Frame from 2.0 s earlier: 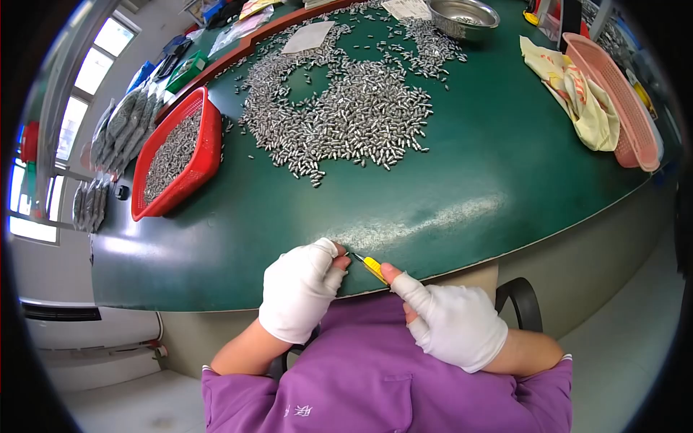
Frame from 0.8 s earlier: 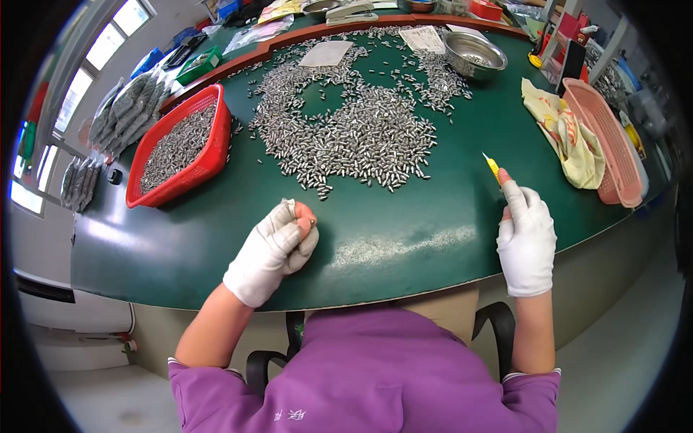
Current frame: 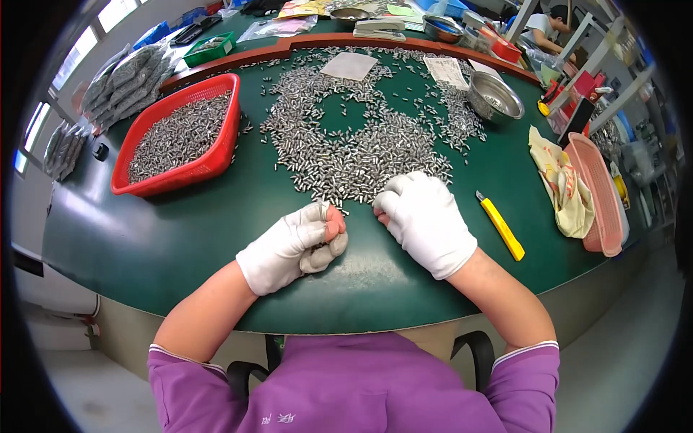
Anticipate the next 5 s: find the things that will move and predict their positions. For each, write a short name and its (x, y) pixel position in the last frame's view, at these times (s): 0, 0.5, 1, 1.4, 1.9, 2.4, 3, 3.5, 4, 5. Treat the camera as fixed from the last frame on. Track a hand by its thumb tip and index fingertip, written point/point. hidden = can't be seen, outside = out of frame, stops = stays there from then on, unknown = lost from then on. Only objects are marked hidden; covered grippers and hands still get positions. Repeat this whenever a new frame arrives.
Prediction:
handful of small silver metal pieces: (328, 233) (341, 246) (317, 254) (302, 261) (301, 261) (304, 261) (307, 261) stops
left hand: (335, 224)/(338, 226) (344, 240)/(341, 241) (313, 248)/(322, 263) (298, 255)/(298, 270) (295, 255)/(295, 271) (299, 253)/(300, 269) (302, 254)/(303, 271) (303, 254)/(306, 271) (304, 255)/(306, 272) (302, 261)/(311, 274)
right hand: (387, 215)/(385, 210) (361, 249)/(353, 224) (568, 128)/(593, 134) (560, 128)/(582, 135) (559, 121)/(575, 130) (581, 126)/(593, 116) (573, 121)/(578, 125) (569, 118)/(580, 114) (572, 131)/(578, 125) (569, 116)/(584, 118)

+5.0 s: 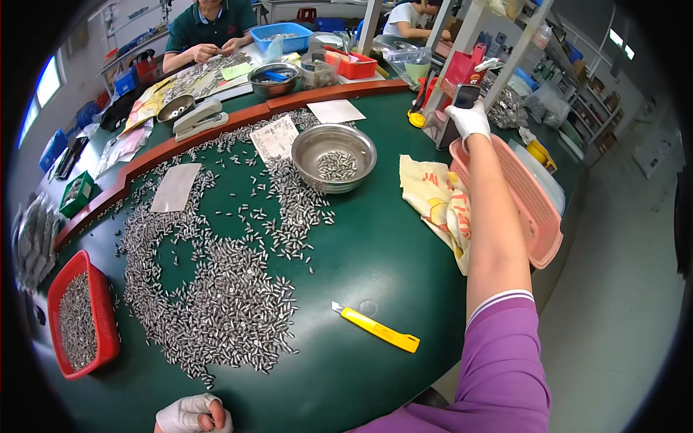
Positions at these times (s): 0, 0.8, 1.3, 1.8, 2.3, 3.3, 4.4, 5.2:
handful of small silver metal pieces: (211, 420) (211, 421) (211, 420) (210, 420) (210, 415) (218, 416) (221, 403) (196, 392)
left hand: (203, 421)/(216, 426) (203, 421)/(215, 427) (202, 420)/(215, 426) (203, 421)/(215, 426) (202, 413)/(215, 421) (211, 406)/(228, 409) (214, 397)/(225, 393) (188, 389)/(200, 390)
right hand: (449, 110)/(469, 102) (447, 107)/(466, 101) (449, 112)/(460, 98) (452, 115)/(469, 108) (473, 109)/(486, 106) (305, 329)/(307, 326) (237, 398)/(222, 391) (290, 330)/(275, 310)

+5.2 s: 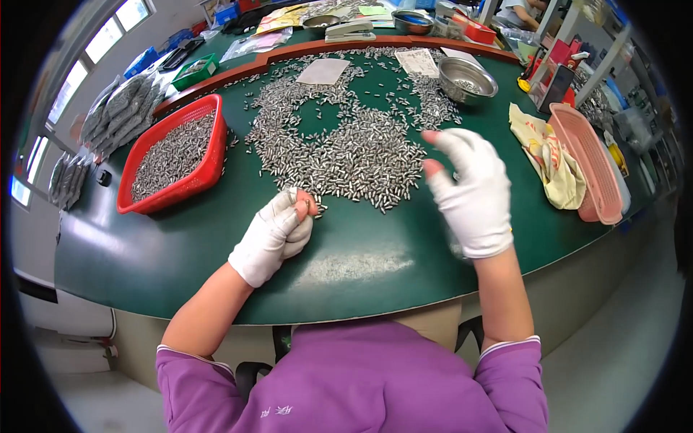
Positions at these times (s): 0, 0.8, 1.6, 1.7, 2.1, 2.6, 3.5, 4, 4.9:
yellow utility knife: hidden (390, 309) (354, 302) (353, 302) (353, 300) (478, 199) (472, 199) stops
handful of small silver metal pieces: (306, 213) (319, 274) (322, 283) (322, 283) (321, 281) (307, 228) (286, 212) (296, 213) (305, 220)
left hand: (304, 203)/(309, 215) (313, 284)/(311, 274) (318, 291)/(312, 287) (318, 291)/(312, 288) (317, 290)/(312, 287) (305, 217)/(307, 224) (282, 186)/(297, 196) (306, 205)/(308, 209) (323, 221)/(322, 224)
right hand: (429, 168)/(429, 141) (399, 333)/(392, 289) (375, 338)/(359, 292) (375, 339)/(358, 293) (376, 337)/(355, 293) (484, 220)/(479, 188) (342, 219)/(334, 214) (342, 224)/(339, 216) (338, 228)/(336, 216)

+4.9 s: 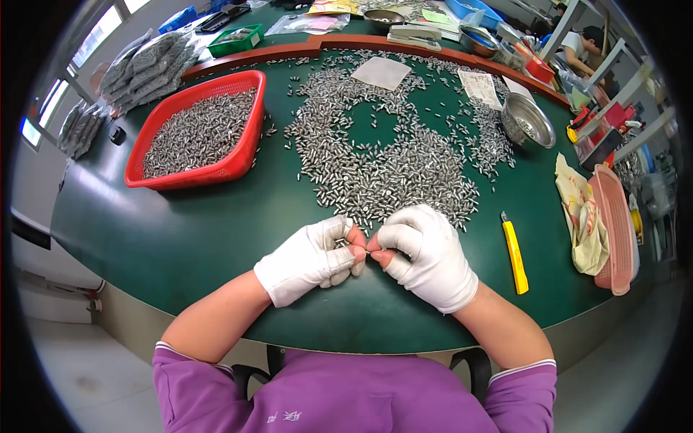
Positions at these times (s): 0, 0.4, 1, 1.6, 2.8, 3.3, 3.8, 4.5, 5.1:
yellow utility knife: (514, 254) (514, 254) (514, 254) (515, 245) (375, 335) (374, 333) (370, 333) (460, 277) (508, 258)
handful of small silver metal pieces: (343, 242) (346, 244) (350, 241) (330, 275) (338, 305) (341, 306) (341, 308) (310, 297) (326, 239)
left hand: (365, 250)/(361, 249) (364, 247)/(358, 253) (359, 238)/(359, 245) (330, 280)/(325, 276) (327, 315)/(329, 309) (333, 313)/(333, 309) (334, 314)/(334, 312) (323, 298)/(319, 289) (327, 232)/(335, 219)
right hand: (377, 257)/(379, 246) (381, 247)/(381, 236) (401, 223)/(399, 191) (507, 239)/(522, 219) (388, 368)/(382, 324) (389, 363)/(380, 323) (384, 370)/(379, 320) (465, 311)/(470, 265) (373, 253)/(374, 241)

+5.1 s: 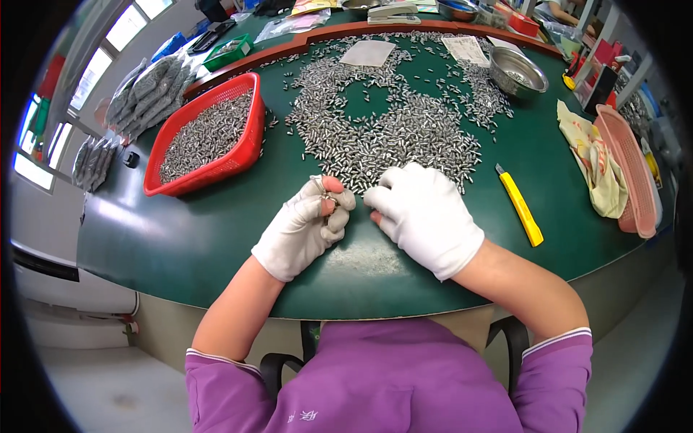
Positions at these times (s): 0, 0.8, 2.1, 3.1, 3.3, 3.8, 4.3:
handful of small silver metal pieces: (329, 206) (331, 213) (336, 217) (342, 229) stops
left hand: (329, 198)/(336, 187) (336, 194)/(346, 196) (340, 200)/(350, 201) (347, 205)/(360, 217) (344, 202)/(359, 216) (343, 202)/(360, 211) (346, 208)/(357, 214)
right hand: (381, 217)/(379, 205) (374, 209)/(376, 200) (393, 184)/(392, 179) (385, 192)/(380, 179) (384, 192)/(382, 184) (376, 199)/(378, 189) (383, 193)/(375, 180)

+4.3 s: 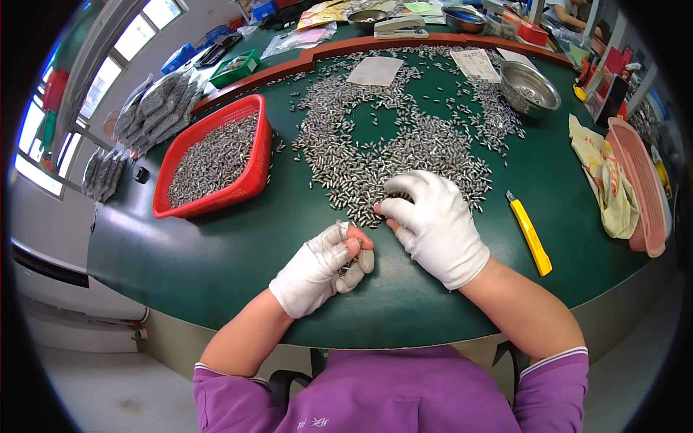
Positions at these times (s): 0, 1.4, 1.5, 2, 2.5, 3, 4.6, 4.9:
handful of small silver metal pieces: (346, 265) (347, 261) (346, 258) (353, 254) (346, 262) (346, 261) (366, 241) (359, 240)
left hand: (354, 241)/(366, 246) (349, 237)/(367, 244) (346, 234)/(365, 236) (358, 244)/(368, 241) (348, 236)/(361, 244) (349, 239)/(360, 240) (367, 220)/(379, 229) (363, 227)/(376, 224)
right hand: (393, 222)/(385, 210) (388, 234)/(383, 224) (389, 234)/(385, 223) (374, 244)/(379, 231) (395, 225)/(392, 214) (382, 236)/(381, 224) (547, 80)/(551, 75) (453, 156)/(451, 146)

